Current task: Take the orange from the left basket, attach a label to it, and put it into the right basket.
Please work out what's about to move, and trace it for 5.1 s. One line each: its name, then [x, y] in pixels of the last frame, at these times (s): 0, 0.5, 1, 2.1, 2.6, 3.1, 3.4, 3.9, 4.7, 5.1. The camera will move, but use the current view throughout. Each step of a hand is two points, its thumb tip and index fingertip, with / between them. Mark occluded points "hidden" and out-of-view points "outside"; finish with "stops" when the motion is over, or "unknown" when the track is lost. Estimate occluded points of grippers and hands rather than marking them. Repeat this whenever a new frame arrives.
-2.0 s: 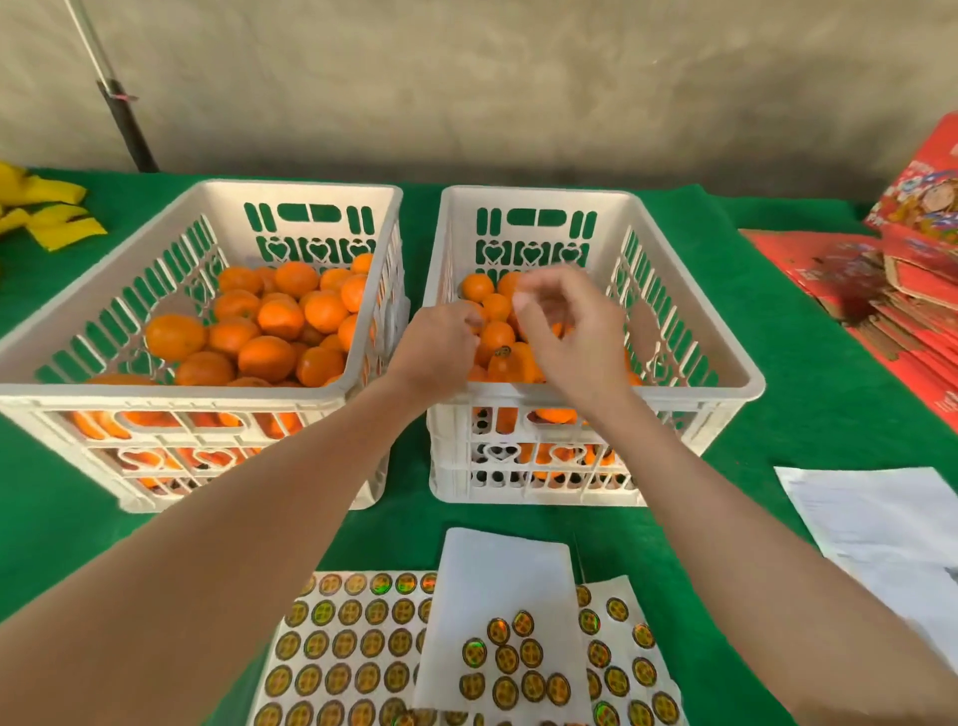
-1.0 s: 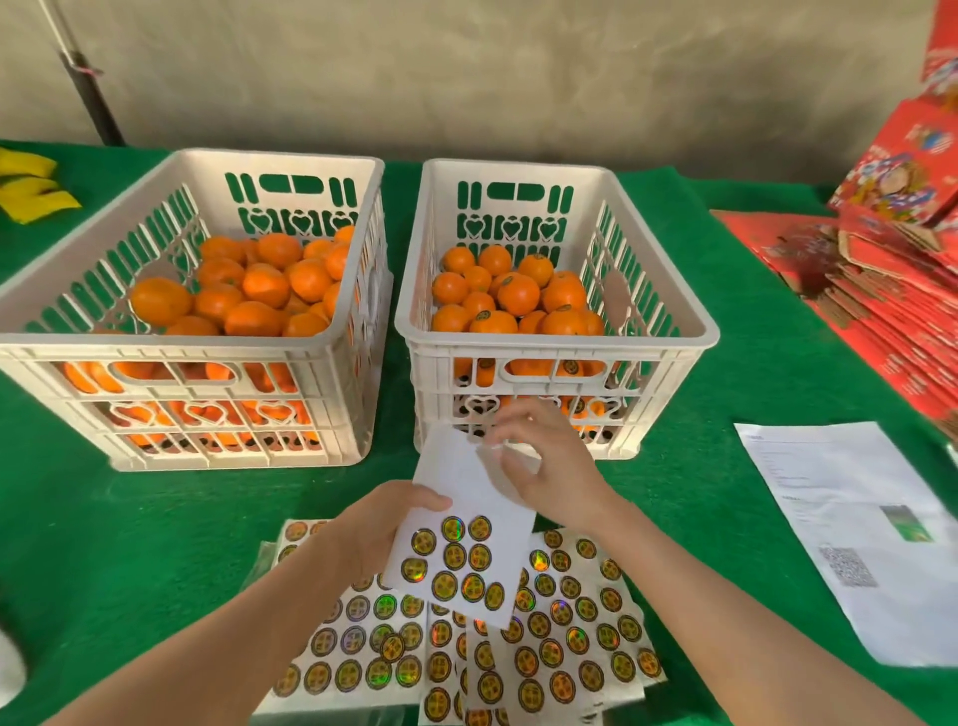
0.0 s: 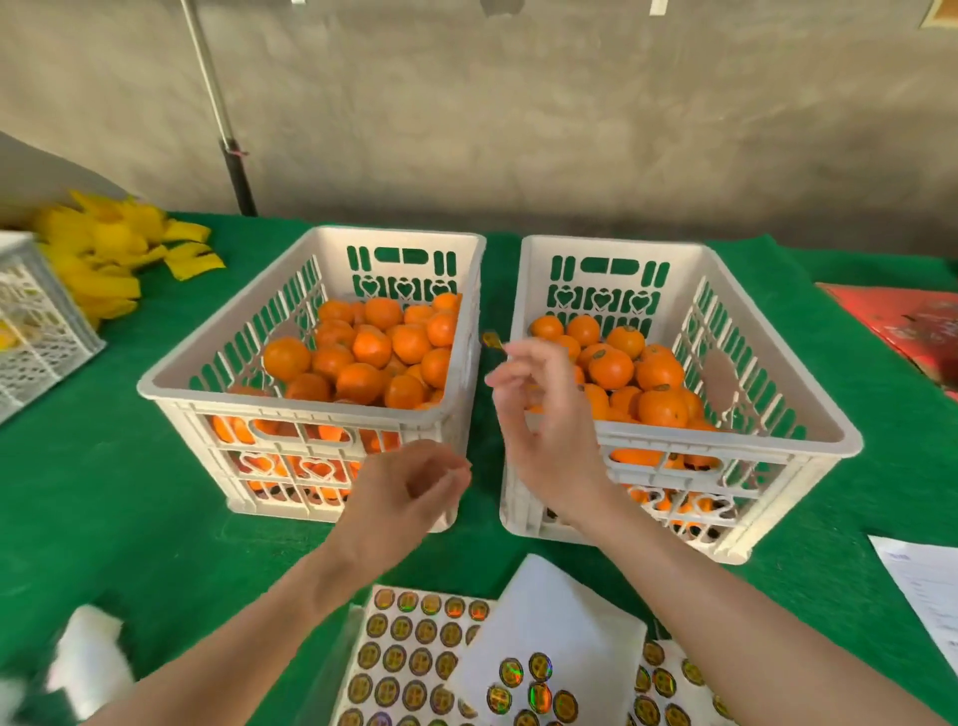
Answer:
white sticker sheet, partly used: [551, 651] [551, 651] [551, 651] [551, 651] [551, 651] [551, 651] [551, 651] [551, 651] [535, 665] [555, 601]
orange: hidden hidden [375, 353] [474, 399] [491, 417] [533, 420] [648, 296] [629, 338] stops
round holographic sticker: [491, 340] hidden hidden [487, 407] [502, 417] [553, 422] [674, 289] [638, 328] hidden hidden

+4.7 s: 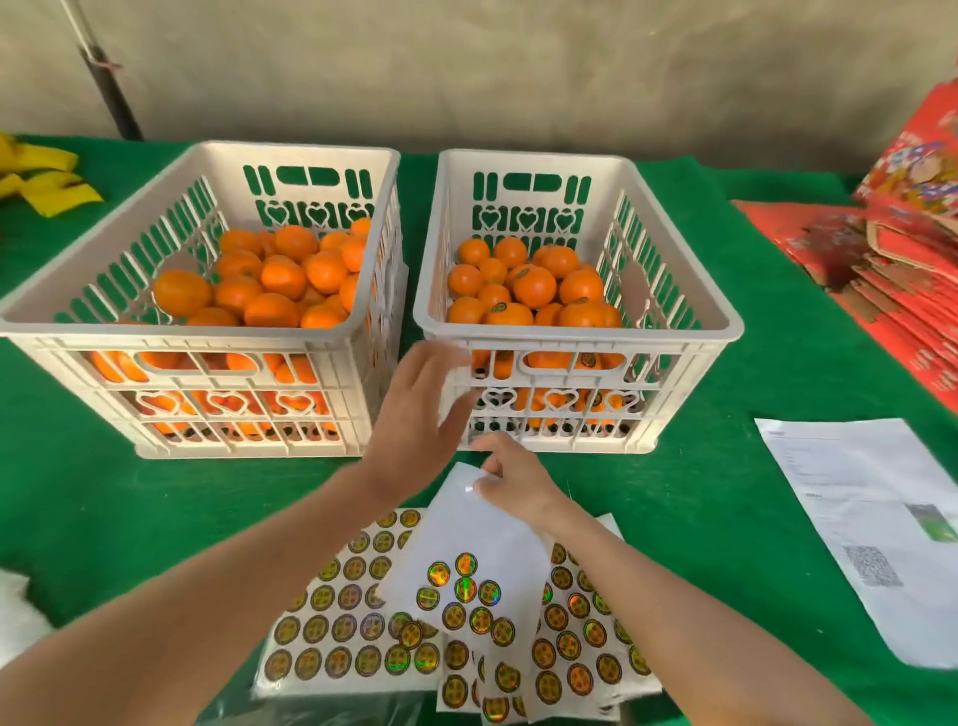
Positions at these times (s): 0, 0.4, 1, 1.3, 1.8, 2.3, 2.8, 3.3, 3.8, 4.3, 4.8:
white sticker sheet, partly used: [472, 561] [485, 505] [483, 539] [494, 527] stops
orange: [271, 311] [271, 311] [271, 311] [271, 311] [271, 311] [271, 311] [274, 299] [294, 229] [403, 334] [441, 351] [469, 308]
round holographic sticker: hidden [466, 509] [485, 494] [474, 450] [354, 273] [294, 251] [303, 223] [340, 149] [434, 300] [450, 347] [489, 303]
left hand: [470, 390]/[463, 359] [446, 505]/[446, 505] [456, 522]/[464, 515] [455, 490]/[438, 458] [311, 308]/[311, 337] [253, 292]/[243, 292] [276, 314]/[263, 280] [302, 275]/[279, 184] [387, 272]/[402, 289] [418, 290]/[441, 302] [420, 233]/[486, 252]
right hand: [479, 481]/[470, 447] [512, 443]/[509, 424] [495, 490]/[494, 492] [486, 447]/[486, 456] [373, 277]/[364, 274] [310, 249]/[297, 249] [310, 254]/[301, 219] [280, 248]/[341, 154] [414, 323]/[433, 300] [449, 338]/[454, 349] [430, 341]/[481, 262]

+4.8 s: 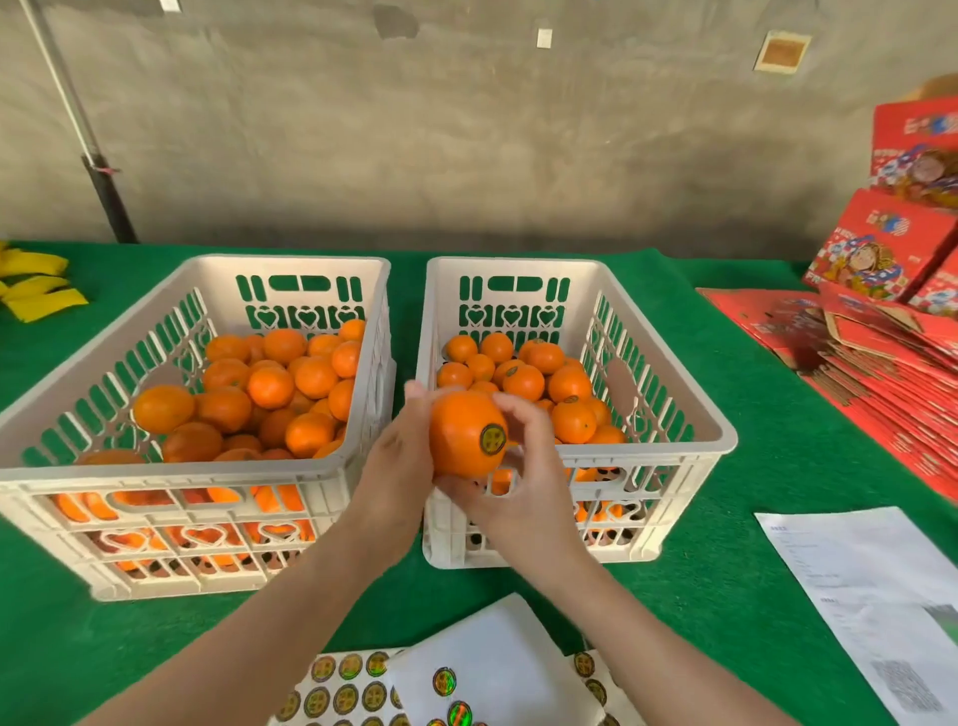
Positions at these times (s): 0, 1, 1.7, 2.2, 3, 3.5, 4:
orange: [467, 434] [534, 406] [521, 382] stops
large orange: [163, 409] [163, 409] [163, 409] [163, 409] [229, 425] [225, 407] [361, 475]
left hand: [420, 374]/[484, 386] [481, 402]/[485, 405] [405, 385]/[428, 380] [163, 344]/[183, 335] [252, 424]/[240, 389] [237, 406]/[235, 391] [389, 528]/[381, 427]
right hand: [430, 479]/[480, 397] [534, 402]/[545, 376] [535, 308]/[527, 312] [281, 372]/[278, 357] [274, 387]/[278, 369] [278, 367]/[264, 360] [356, 473]/[379, 411]

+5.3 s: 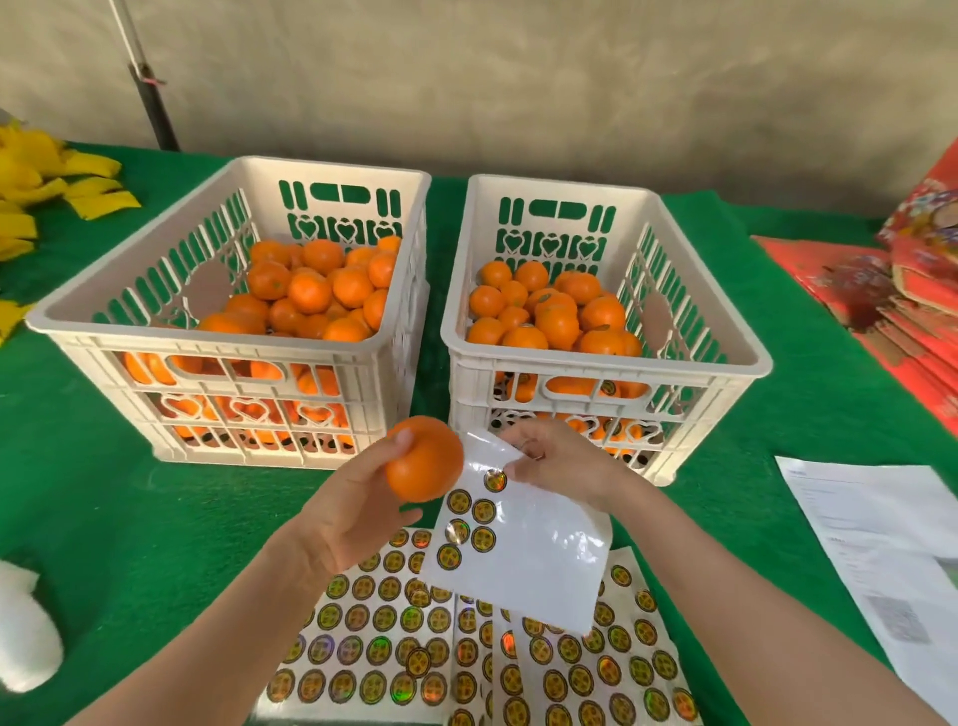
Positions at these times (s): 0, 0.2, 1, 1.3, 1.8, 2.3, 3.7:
white sticker sheet, partly used: [521, 536] [514, 546] [471, 609] [505, 575] stops
large orange: [422, 458] [449, 463] [455, 479] [454, 490] [464, 431] [455, 431] [522, 296]
round holographic sticker: [494, 481] [494, 486] [496, 524] [512, 441] [506, 368] [470, 432] hidden
left hand: [420, 450]/[439, 431] [453, 447]/[466, 435] [451, 443]/[469, 459] [488, 489]/[466, 471] [476, 431]/[475, 402] [454, 402]/[478, 406] [526, 318]/[525, 308]
right hand: [503, 466]/[488, 454] [498, 472]/[492, 444] [503, 516]/[506, 517] [510, 488]/[517, 451] [485, 441]/[510, 383] [472, 425]/[478, 439] [506, 298]/[543, 258]

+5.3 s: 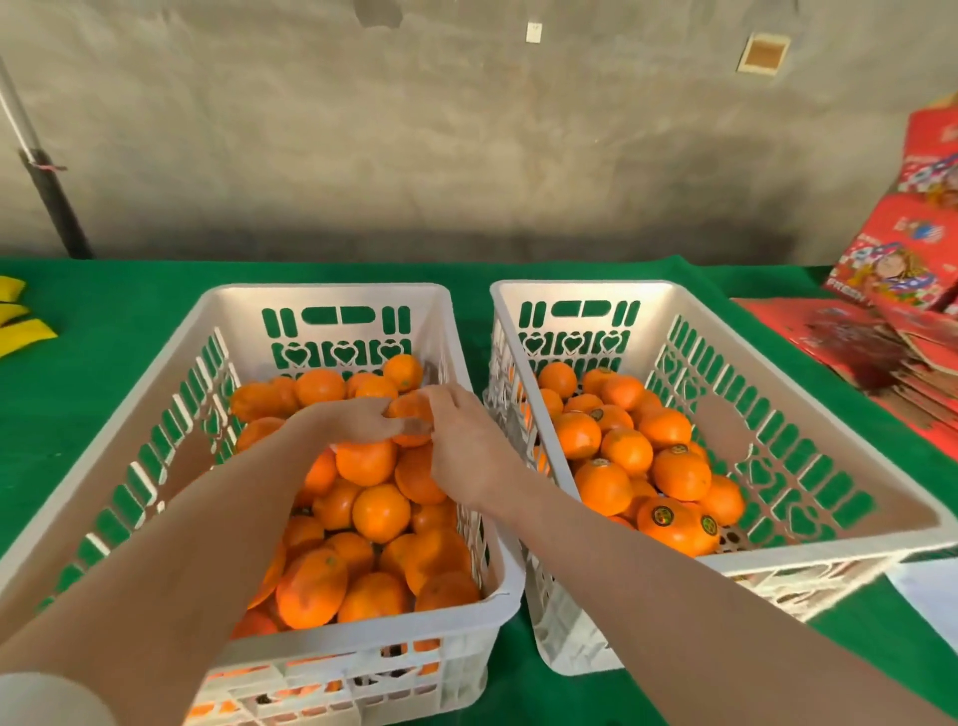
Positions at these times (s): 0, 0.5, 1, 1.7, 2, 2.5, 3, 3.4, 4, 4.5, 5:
orange: hidden [423, 500] [598, 648] outside outside outside outside outside outside [705, 668] [720, 686]
right hand: [433, 440]/[417, 388] [478, 443]/[424, 404] [588, 678]/[557, 581] outside outside outside outside outside outside [760, 679]/[797, 725] [738, 685]/[757, 699]

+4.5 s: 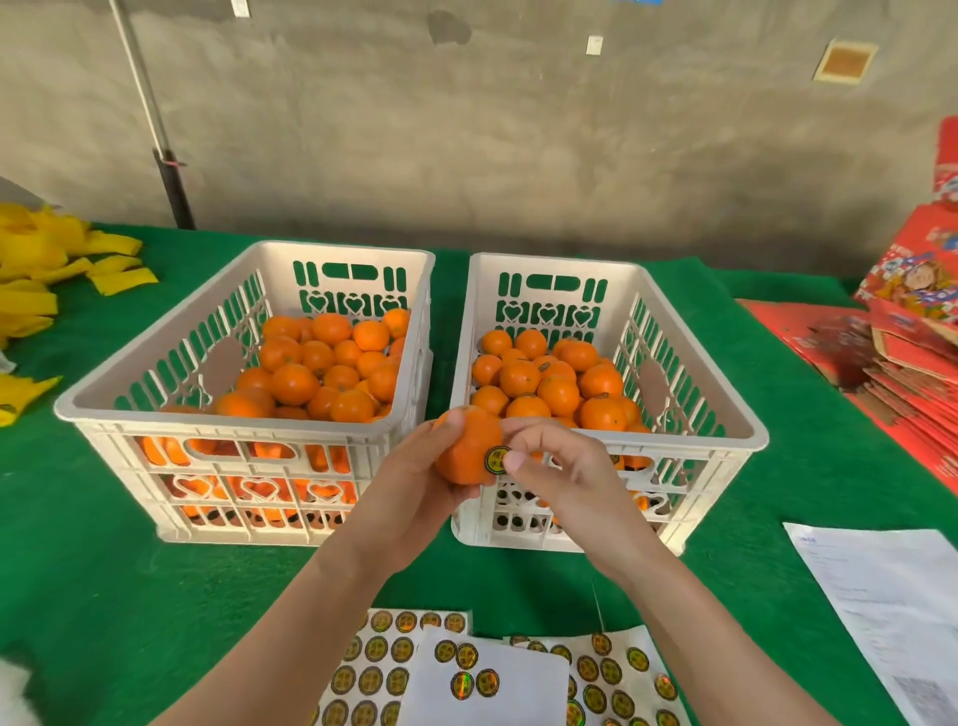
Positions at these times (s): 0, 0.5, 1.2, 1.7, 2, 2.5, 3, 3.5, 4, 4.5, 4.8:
white sticker sheet, partly used: [486, 684] [486, 684] [486, 684] [486, 684] [486, 684] [477, 717] [471, 708] [485, 686] [497, 704] [497, 704] hidden
orange: [469, 445] [464, 444] [532, 362] [549, 347] [496, 343] [496, 343] [496, 343] [496, 343] [496, 343] [496, 343] hidden
round holographic sticker: [497, 460] [487, 458] [565, 357] hidden hidden hidden hidden hidden hidden hidden hidden
round holographic sticker: [467, 656] [467, 656] hidden hidden hidden [466, 654] [474, 610] [503, 589] [488, 485] hidden hidden
left hand: [465, 415]/[489, 420] [466, 423]/[482, 413] [490, 328]/[523, 343] [522, 390]/[520, 384] [522, 387]/[520, 381] [508, 394]/[513, 374] [463, 573]/[452, 605] [487, 571]/[499, 588] [466, 532]/[468, 524] [210, 345]/[231, 317] [279, 352]/[274, 350]
right hand: [500, 454]/[500, 466] [482, 452]/[492, 462] [495, 387]/[541, 317] [524, 336]/[549, 329] [530, 315]/[561, 294] [480, 617]/[531, 641] [491, 596]/[514, 604] [501, 581]/[493, 581] [492, 483]/[489, 483] [345, 320]/[346, 246] [341, 339]/[338, 270]

